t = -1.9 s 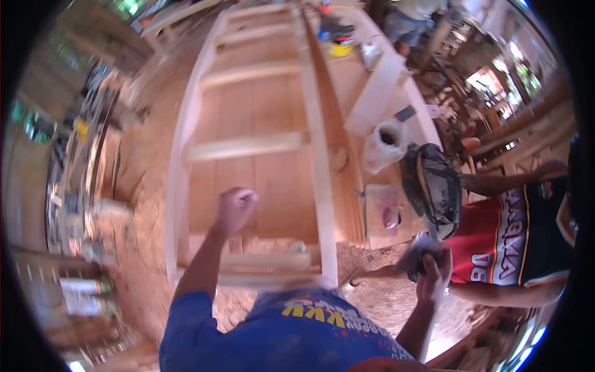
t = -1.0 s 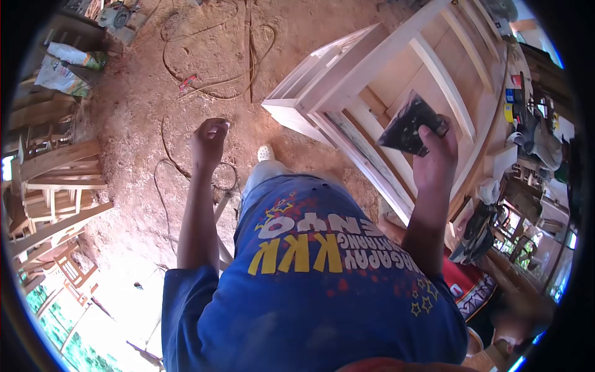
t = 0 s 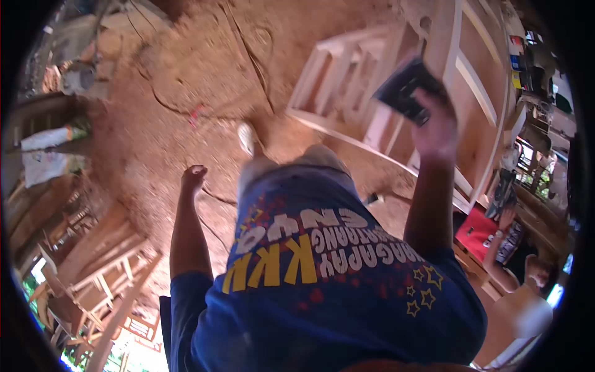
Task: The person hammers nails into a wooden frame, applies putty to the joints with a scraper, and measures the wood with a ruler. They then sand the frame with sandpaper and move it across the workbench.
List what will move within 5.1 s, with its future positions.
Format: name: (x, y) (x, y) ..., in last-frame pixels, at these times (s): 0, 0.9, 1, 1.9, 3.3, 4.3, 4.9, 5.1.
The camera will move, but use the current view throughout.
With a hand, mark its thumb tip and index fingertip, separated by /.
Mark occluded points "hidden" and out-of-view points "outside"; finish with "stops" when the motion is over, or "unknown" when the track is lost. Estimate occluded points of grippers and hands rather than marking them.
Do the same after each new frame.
dark flat putty scraper: (407, 91) outside hidden (482, 9) (481, 18) (477, 24) stops
metal combination square ruler: hidden outside outside outside (511, 29) (516, 56) stops
left hand: (206, 168)/(204, 167) (207, 31)/(209, 31) outside outside (508, 20)/(507, 20) outside outside outside
right hand: (421, 90)/(421, 74) outside unknown

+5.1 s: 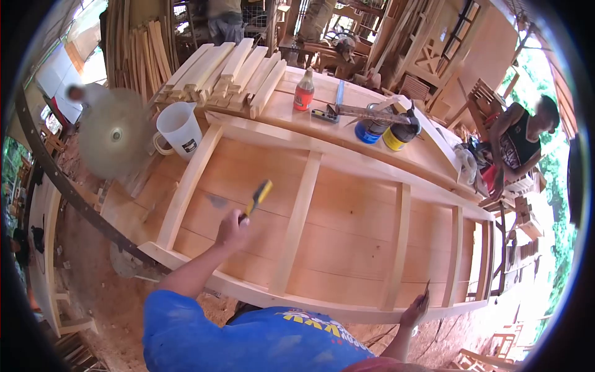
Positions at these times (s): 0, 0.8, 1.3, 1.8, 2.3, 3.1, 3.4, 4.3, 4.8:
chisel with yellow and black handle: (256, 200) (281, 98) stops
translucent white plastic pitcher: (179, 131) (179, 131) (179, 131) (179, 131) (179, 131) (179, 122) (207, 107) (326, 67) (333, 76)
left hand: (248, 218)/(244, 216) (279, 124)/(279, 113) (187, 194)/(188, 185) (153, 199)/(150, 188) (176, 159)/(163, 158) (173, 144)/(171, 147) (187, 127)/(185, 130) (299, 70)/(301, 73) (272, 134)/(270, 132)

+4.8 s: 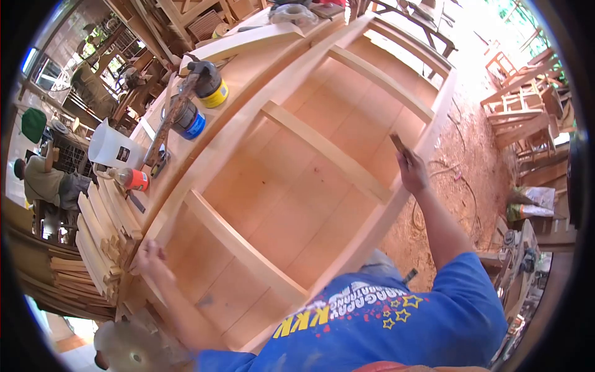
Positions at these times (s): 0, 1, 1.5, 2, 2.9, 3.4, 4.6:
dark flat putty scraper: (400, 146) (418, 137) (438, 131) (493, 150) (511, 78) (513, 43) hidden
long wooden frame with crossbars: (311, 167) (294, 161) (311, 157) (363, 186) (306, 183) (306, 114) (267, 142)
left hand: (152, 242)/(150, 242) (372, 247)/(359, 246) (404, 247)/(389, 249) (463, 277)/(447, 281) (534, 237)/(491, 254) outside/(253, 76) (355, 130)/(286, 142)
right hand: (400, 155)/(399, 145) (421, 143)/(415, 133) (442, 136)/(436, 128) (496, 159)/(493, 149) (492, 40)/(466, 38) (513, 42)/(496, 28) (398, 24)/(385, 23)

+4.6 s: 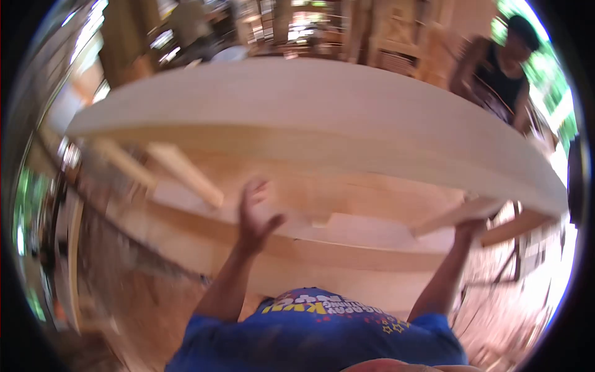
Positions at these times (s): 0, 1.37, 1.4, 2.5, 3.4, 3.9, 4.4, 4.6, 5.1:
dark flat putty scraper: hidden (501, 253) (499, 252) (460, 228) (449, 245) (455, 290) outside outside outside
long wooden frame with crossbars: (321, 181) (346, 231) (347, 230) (329, 231) (326, 237) (327, 246) (327, 244) stops
left hand: (285, 217)/(260, 177) (337, 246)/(341, 241) (336, 246)/(342, 241) (345, 240)/(332, 226) (339, 235)/(322, 229) (336, 252)/(322, 228) (337, 255)/(324, 230) (365, 287)/(371, 265) (427, 323)/(434, 307)
right hand: (484, 213)/(478, 201) (487, 259)/(480, 259) (485, 259)/(478, 259) (459, 227)/(452, 227) (446, 246)/(440, 243) (456, 295)/(450, 291) outside outside outside

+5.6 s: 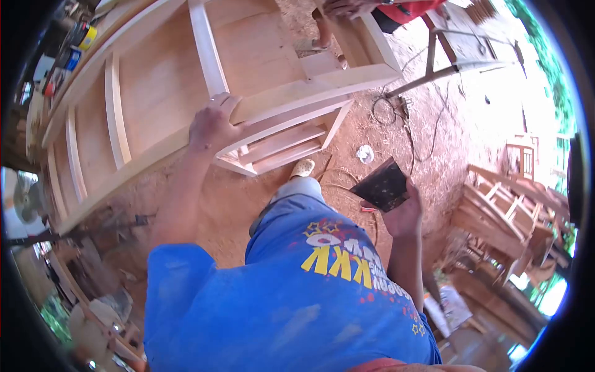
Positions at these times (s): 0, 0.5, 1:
dark flat putty scraper: (382, 186) (364, 58) (332, 42)
left hand: (248, 121)/(238, 100) (230, 91)/(214, 83) (210, 99)/(194, 100)
right hand: (415, 180)/(384, 169) (390, 44)/(356, 47) (350, 33)/(319, 41)

